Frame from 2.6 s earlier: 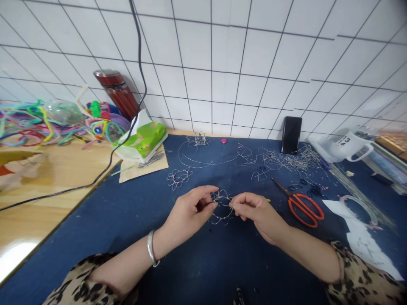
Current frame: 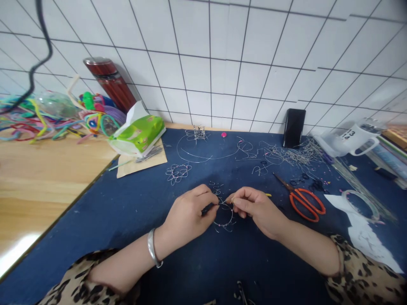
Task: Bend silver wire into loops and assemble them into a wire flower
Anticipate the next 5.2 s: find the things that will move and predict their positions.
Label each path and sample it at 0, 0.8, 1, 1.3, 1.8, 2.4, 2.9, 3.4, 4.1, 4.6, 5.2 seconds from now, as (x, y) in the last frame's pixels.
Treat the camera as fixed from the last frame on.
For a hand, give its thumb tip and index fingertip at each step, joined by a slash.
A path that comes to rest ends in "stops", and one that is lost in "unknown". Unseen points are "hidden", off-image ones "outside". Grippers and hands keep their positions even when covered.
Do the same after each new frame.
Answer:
silver wire ring with petal loops: (223, 213) (222, 210) (222, 213) (221, 223) (220, 225) (220, 227) (221, 229) (220, 230) (219, 225) stops
left hand: (214, 206)/(219, 205) (213, 204)/(216, 202) (217, 206)/(222, 200) (222, 211)/(230, 212) (221, 211)/(228, 213) (217, 213)/(225, 216) (217, 215)/(225, 215) (215, 215)/(220, 218) (218, 211)/(222, 215) (212, 215)/(217, 218) (209, 213)/(214, 217)
right hand: (236, 201)/(233, 203) (234, 209)/(233, 211) (233, 213)/(233, 215) (231, 218)/(232, 220) (231, 219)/(232, 221) (230, 220)/(231, 221) (230, 220)/(232, 221) (229, 221)/(230, 222) (231, 220)/(232, 222) (230, 221)/(231, 223) (230, 215)/(230, 215)

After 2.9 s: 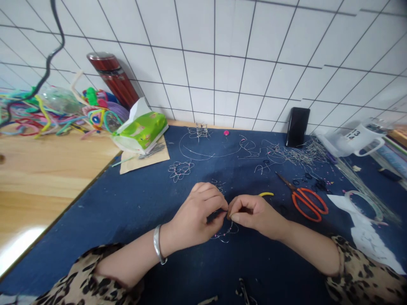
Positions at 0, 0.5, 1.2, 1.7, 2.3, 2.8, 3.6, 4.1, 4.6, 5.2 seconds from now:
left hand: (220, 213)/(228, 213) (218, 213)/(222, 216) (221, 208)/(225, 213) (215, 213)/(220, 216) (212, 210)/(217, 215) (212, 209)/(217, 215) (215, 213)/(221, 217) stops
right hand: (233, 218)/(234, 219) (232, 219)/(233, 220) (234, 218)/(235, 220) (233, 219)/(234, 221) (233, 213)/(233, 213) (232, 209)/(232, 209) (237, 221)/(228, 220) (237, 221)/(227, 219) (239, 214)/(231, 213) (242, 202)/(238, 201)

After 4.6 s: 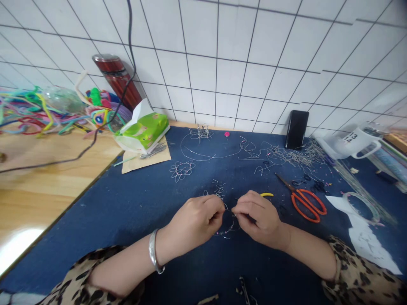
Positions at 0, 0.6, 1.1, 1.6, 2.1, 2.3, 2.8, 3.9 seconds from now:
right hand: (240, 213)/(232, 212) (243, 202)/(239, 201) (244, 196)/(239, 197) (242, 206)/(239, 208) (240, 202)/(231, 202) (238, 204)/(229, 203) (236, 210)/(227, 212) (236, 215)/(233, 216)

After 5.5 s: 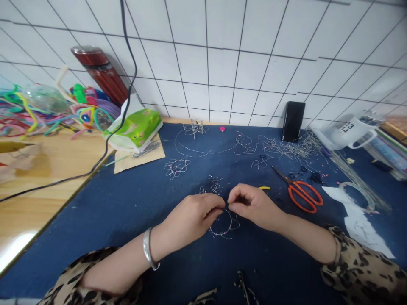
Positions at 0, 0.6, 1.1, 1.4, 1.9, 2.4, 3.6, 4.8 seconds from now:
silver wire ring with petal loops: (221, 222) (221, 224) (222, 222) (222, 222) (222, 221) (220, 218) (219, 222) (219, 213)
left hand: (219, 210)/(226, 210) (219, 210)/(224, 213) (219, 210)/(226, 211) (219, 211)/(226, 211) (217, 209)/(225, 212) (217, 206)/(225, 210) (223, 208)/(229, 213) (217, 200)/(225, 204)
right hand: (232, 207)/(232, 204) (228, 207)/(231, 204) (229, 205)/(232, 201) (231, 206)/(233, 203) (232, 206)/(233, 204) (232, 205)/(233, 204) (231, 206)/(233, 205) (253, 209)/(246, 185)

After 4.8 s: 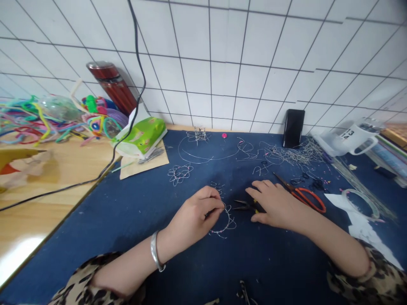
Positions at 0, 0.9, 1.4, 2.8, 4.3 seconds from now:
silver wire ring with petal loops: (221, 220) (223, 221) (224, 231) (224, 229) (224, 226)
left hand: (220, 208)/(227, 211) (221, 209)/(230, 211) (227, 216)/(234, 219) stops
right hand: (255, 217)/(247, 192) (235, 211)/(240, 214) (238, 212)/(239, 217) (237, 215)/(229, 210) (235, 217)/(236, 220)

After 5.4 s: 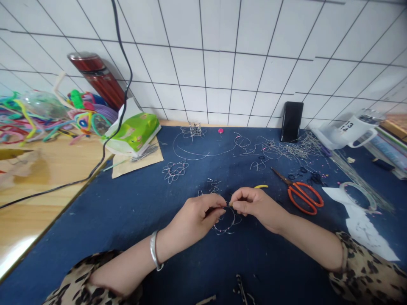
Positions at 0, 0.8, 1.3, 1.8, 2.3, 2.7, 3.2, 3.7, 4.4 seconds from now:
yellow-handled pliers: (260, 186) (260, 186) (260, 186) (260, 186) (260, 186) (260, 186) (248, 198) (250, 190) (255, 189)
left hand: (221, 211)/(226, 209) (222, 211)/(224, 211) (224, 212)/(225, 210) (223, 212)/(225, 209) (223, 211)/(228, 210) (220, 210)/(224, 215) (218, 205)/(221, 210) (218, 205)/(220, 208) (219, 202)/(220, 205)
right hand: (234, 205)/(233, 206) (232, 208)/(230, 209) (232, 205)/(232, 207) (232, 210)/(232, 212) (231, 209)/(231, 210) (231, 208)/(230, 210) (251, 205)/(244, 189) (253, 195)/(249, 191) (256, 193)/(249, 187)

